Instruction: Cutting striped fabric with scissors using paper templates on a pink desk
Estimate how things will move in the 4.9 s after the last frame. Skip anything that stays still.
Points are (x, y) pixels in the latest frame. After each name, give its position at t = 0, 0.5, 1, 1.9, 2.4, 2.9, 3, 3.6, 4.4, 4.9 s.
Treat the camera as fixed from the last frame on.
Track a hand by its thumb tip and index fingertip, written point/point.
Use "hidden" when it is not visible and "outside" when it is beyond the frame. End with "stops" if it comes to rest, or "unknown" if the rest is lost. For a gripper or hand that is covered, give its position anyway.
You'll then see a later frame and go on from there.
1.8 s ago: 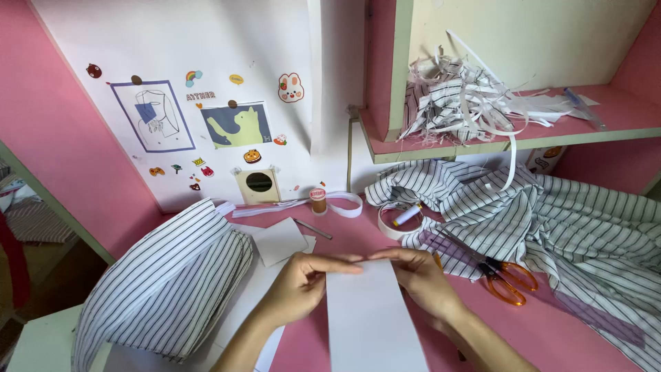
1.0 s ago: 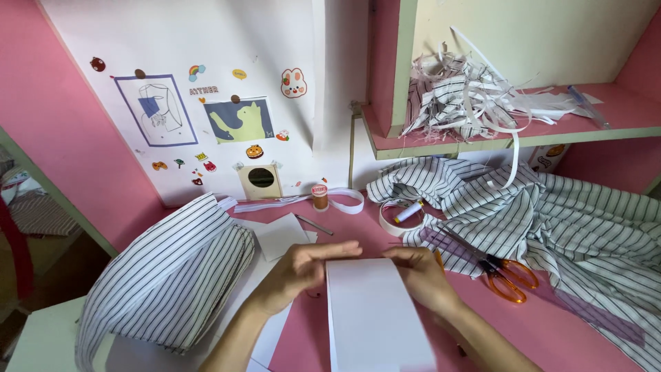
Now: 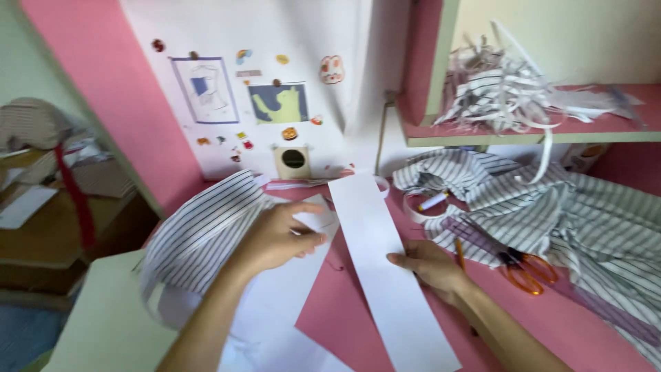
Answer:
long white paper strip template: (389, 271) (381, 278) (396, 291) (419, 313) (430, 290) (421, 288) (425, 290) (395, 283) (386, 266) (386, 266)
striped fabric strip with zipper: (194, 227) (175, 234) (182, 210) (221, 216) stops
wide white paper sheet: (284, 351) (284, 351) (284, 351) (310, 362) (295, 274) (308, 266) (309, 266) (316, 259) (310, 249) (310, 249)
left hand: (322, 241)/(321, 211) (172, 266)/(167, 226) (152, 231)/(169, 196) outside/(322, 353) (300, 231)/(309, 216) (301, 225)/(320, 227) (303, 222)/(326, 229) (328, 244)/(326, 218) (414, 285)/(417, 258) (416, 284)/(419, 257)
right hand: (384, 259)/(385, 259) (375, 262)/(379, 268) (390, 255)/(389, 265) (418, 294)/(423, 280) (428, 266)/(428, 239) (426, 267)/(425, 241) (430, 266)/(429, 239) (413, 275)/(418, 254) (489, 251)/(504, 235) (502, 239)/(499, 242)

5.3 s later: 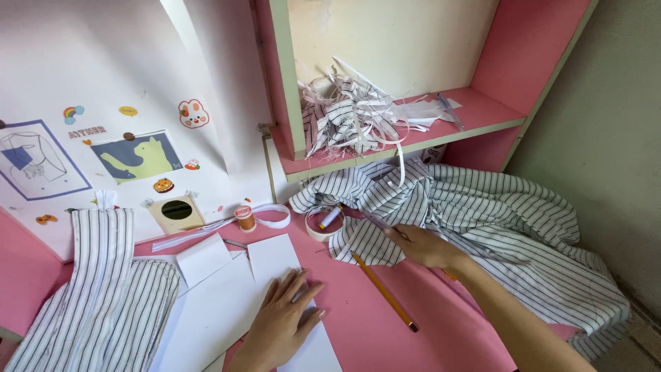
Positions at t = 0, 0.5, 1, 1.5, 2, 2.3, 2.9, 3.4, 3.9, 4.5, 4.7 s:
orange-handled scissors: (423, 250) (404, 263) (385, 276) (358, 244) (346, 246) (339, 238) (331, 241) (294, 234) (290, 263) (224, 299) (215, 297)
translucent purple ruler: (418, 246) (423, 269) (427, 294) (376, 259) (368, 255) (365, 249) (356, 249) (318, 248) (273, 282) (207, 330) (186, 330)
orange pencil: (384, 291) (384, 291) (395, 308) hidden hidden hidden hidden hidden hidden (225, 300) hidden
left hand: (324, 312)/(323, 285) (323, 311)/(324, 285) (322, 312)/(323, 287) (321, 312)/(322, 288) (319, 312)/(319, 288) (320, 313)/(319, 288) (329, 322)/(328, 296) (335, 326)/(333, 299) (289, 269)/(299, 258) (229, 279)/(220, 269) (212, 279)/(193, 274)
right hand: (384, 229)/(402, 249) (407, 232)/(393, 212) (370, 285)/(386, 288) (336, 245)/(333, 247) (327, 251)/(326, 251) (324, 243)/(328, 244) (306, 245)/(316, 244) (284, 239)/(279, 239) (240, 217)/(259, 246) (223, 270)/(225, 270) (207, 274)/(217, 259)

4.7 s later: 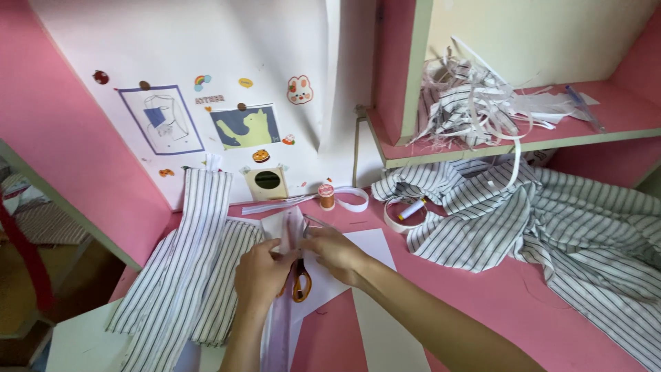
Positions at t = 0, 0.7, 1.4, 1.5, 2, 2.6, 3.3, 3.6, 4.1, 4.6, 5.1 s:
orange-handled scissors: (301, 269) (292, 260) (285, 271) stops
translucent purple ruler: (282, 295) (275, 278) (270, 274) stops
large striped fabric: (542, 225) (542, 225) (542, 225) (542, 225) (542, 225) (542, 225) (542, 225) (542, 225) (606, 247) (595, 251) (588, 240)
left hand: (299, 251)/(280, 243) (292, 256)/(294, 240) (367, 268)/(372, 269) (363, 268)/(353, 288) (241, 225)/(252, 245) (413, 275)/(396, 273) (349, 264)/(357, 247) (354, 278)/(358, 258) (398, 328)/(404, 297) (450, 276)/(438, 267) (372, 184)/(377, 187)
right hand: (295, 245)/(302, 233) (479, 238)/(474, 241) (374, 278)/(370, 279) (380, 273)/(374, 276) (472, 243)/(465, 248) (474, 242)/(477, 244) (635, 74)/(645, 66) outside (583, 270)/(574, 258) (558, 296)/(533, 285) (611, 248)/(605, 224)

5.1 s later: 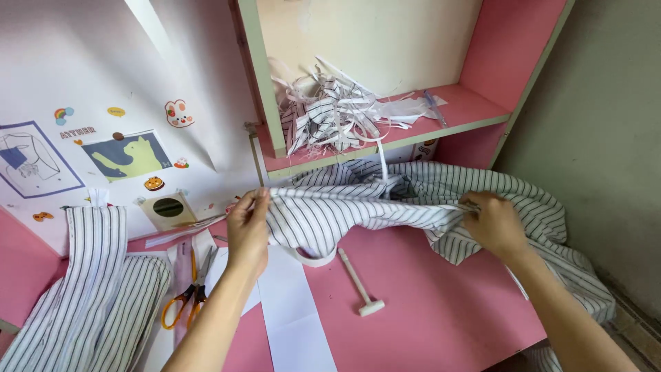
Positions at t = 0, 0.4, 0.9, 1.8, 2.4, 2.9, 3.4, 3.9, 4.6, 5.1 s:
long white paper strip template: (292, 315) (292, 315) (292, 315) (292, 315) (292, 315) (292, 315) (292, 315) (292, 315) (299, 299) (315, 299)
large striped fabric: (444, 212) (454, 216) (441, 221) (436, 197) stops
small white mallet: (359, 286) (359, 286) (350, 250) hidden hidden hidden hidden hidden hidden hidden
white tape roll: (314, 253) (314, 253) (308, 235) (299, 210) (295, 211) (296, 215) (300, 205) stops
left hand: (261, 192)/(267, 194) (321, 261)/(310, 222) (287, 242)/(292, 247) (308, 227)/(306, 228) (318, 231)/(309, 223) (291, 225)/(302, 223) (299, 214)/(306, 214) (317, 230)/(309, 229) (335, 251)/(313, 233) (321, 256)/(306, 227)
right hand: (469, 216)/(464, 197) (438, 260)/(424, 218) (366, 264)/(337, 242) (358, 209)/(344, 196) stops

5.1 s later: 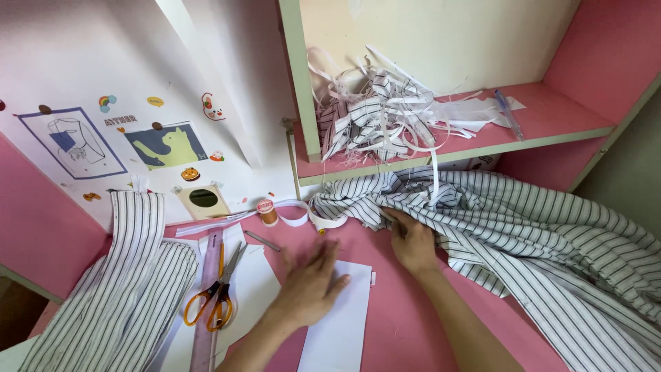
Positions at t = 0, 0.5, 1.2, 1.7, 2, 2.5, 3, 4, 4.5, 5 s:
long white paper strip template: (338, 320) (336, 305) stops
white tape roll: (327, 217) (327, 217) (304, 227) (314, 221) (315, 220) (319, 226) (313, 229) stops
white thread spool with yellow ends: (322, 229) (322, 229) (320, 235) (319, 238) (308, 238) (317, 219) (313, 233) stops
left hand: (349, 276)/(336, 240) (315, 235)/(316, 213) (287, 236)/(294, 228) (318, 239)/(304, 221) (295, 241)/(304, 212) (306, 228)/(309, 224) (292, 248)/(291, 246) (290, 210)/(289, 210) (275, 245)/(272, 246) (312, 227)/(316, 226)
right hand: (397, 226)/(384, 209) (401, 220)/(401, 194) (402, 219)/(399, 196) (400, 218)/(394, 200) stops

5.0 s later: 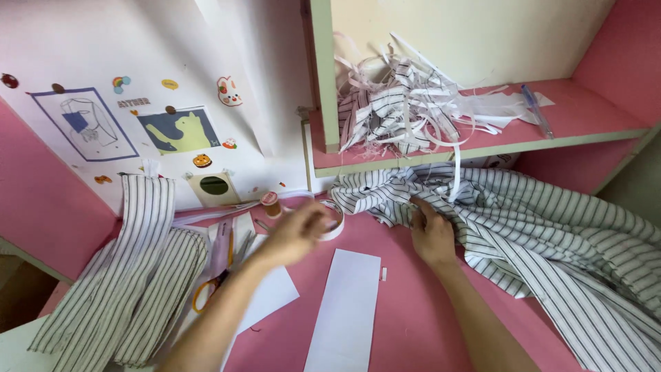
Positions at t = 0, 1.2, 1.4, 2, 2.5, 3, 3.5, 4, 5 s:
large striped fabric: (514, 227) (533, 238) (535, 234) (537, 217) (521, 248) (521, 248) (556, 265) (600, 341) (481, 318)
small white mallet: hidden hidden hidden hidden (375, 237) (300, 246) (259, 243) (261, 265) (261, 265)
small white scrap: (384, 274) (410, 330) hidden hidden hidden hidden hidden hidden hidden
left hand: (327, 219)/(330, 218) (391, 323)/(404, 338) (423, 302)/(429, 310) (469, 49)/(468, 73) (308, 250)/(327, 217) (267, 256)/(288, 240) (264, 251)/(259, 224) (538, 366)/(513, 355) outside
right hand: (417, 214)/(410, 199) (421, 216)/(413, 199) (422, 212)/(414, 196) (419, 211)/(413, 194) (389, 231)/(400, 256) (377, 267)/(374, 242) (552, 296)/(556, 290) (494, 274)/(515, 314) outside/(565, 298)

